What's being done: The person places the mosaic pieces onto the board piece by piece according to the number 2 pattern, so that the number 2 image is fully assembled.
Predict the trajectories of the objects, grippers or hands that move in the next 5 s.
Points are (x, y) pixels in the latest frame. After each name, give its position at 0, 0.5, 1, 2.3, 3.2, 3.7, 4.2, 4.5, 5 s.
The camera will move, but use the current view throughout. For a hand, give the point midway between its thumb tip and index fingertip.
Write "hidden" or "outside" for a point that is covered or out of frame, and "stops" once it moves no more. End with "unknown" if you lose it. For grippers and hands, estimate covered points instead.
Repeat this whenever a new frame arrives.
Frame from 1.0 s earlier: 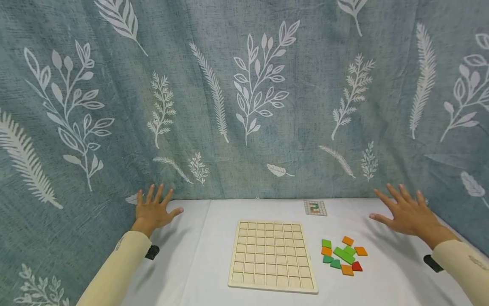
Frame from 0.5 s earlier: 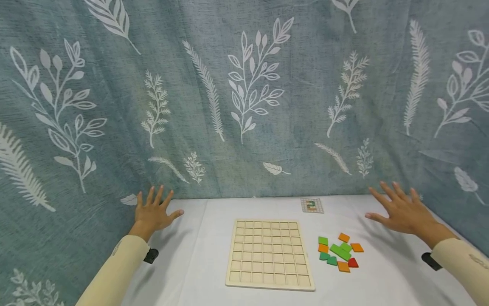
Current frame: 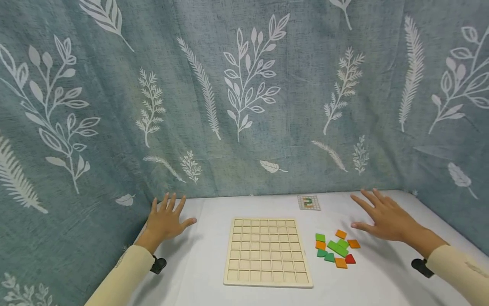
dark green quarter-circle tile: (322, 253) (322, 253) (322, 253) (322, 253) (322, 253) (321, 251) (321, 248) (321, 248) (319, 244)
left hand: (198, 205) (211, 214) (228, 223) (240, 248) stops
right hand: (353, 208) (338, 218) (329, 238) (320, 252) (320, 253) (321, 251) (320, 247) (320, 246) (319, 243)

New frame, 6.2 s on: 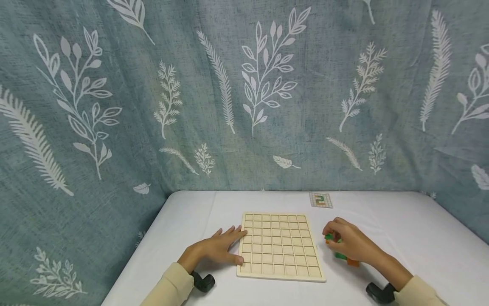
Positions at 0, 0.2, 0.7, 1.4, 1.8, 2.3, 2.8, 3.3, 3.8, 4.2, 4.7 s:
dark green quarter-circle tile: (329, 237) (325, 234) (309, 218) (290, 217) (286, 219) (284, 220) (285, 220) (285, 224) stops
right hand: (328, 236) (325, 232) (311, 218) (292, 217) (288, 218) (286, 219) (287, 219) (287, 221) stops

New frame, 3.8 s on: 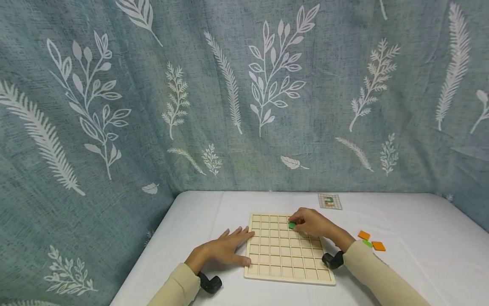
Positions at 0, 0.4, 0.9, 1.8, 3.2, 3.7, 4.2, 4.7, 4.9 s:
right hand: (294, 222) (295, 224) (295, 225) (300, 221) (345, 232) (354, 239) (356, 243) stops

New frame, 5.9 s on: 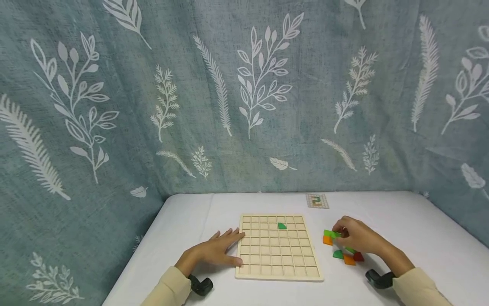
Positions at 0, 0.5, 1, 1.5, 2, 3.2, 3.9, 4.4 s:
light green square tile: (335, 235) (334, 232) (331, 233) (311, 225) (299, 223) (276, 222) (274, 223) (273, 225)
right hand: (335, 235) (334, 233) (330, 232) (312, 225) (301, 221) (279, 220) (277, 222) (275, 223)

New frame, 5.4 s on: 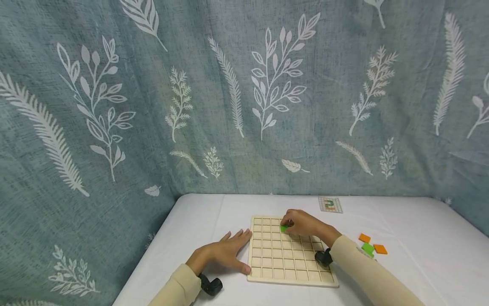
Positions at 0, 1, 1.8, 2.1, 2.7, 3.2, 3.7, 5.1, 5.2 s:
right hand: (287, 227) (311, 220) (379, 236) (383, 240) (378, 245) (379, 245) (381, 244) stops

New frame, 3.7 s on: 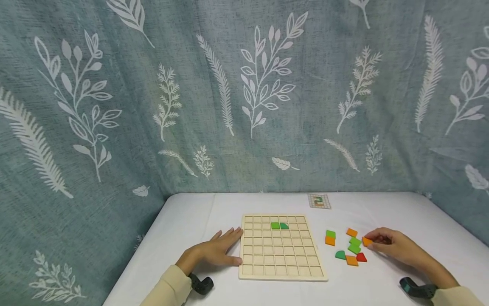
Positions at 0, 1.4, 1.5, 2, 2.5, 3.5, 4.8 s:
orange square tile: (367, 241) (368, 238) (368, 238) (364, 233) (337, 222) (296, 217) (276, 216)
right hand: (367, 238) (367, 235) (367, 235) (361, 230) (336, 220) (297, 215) (278, 215)

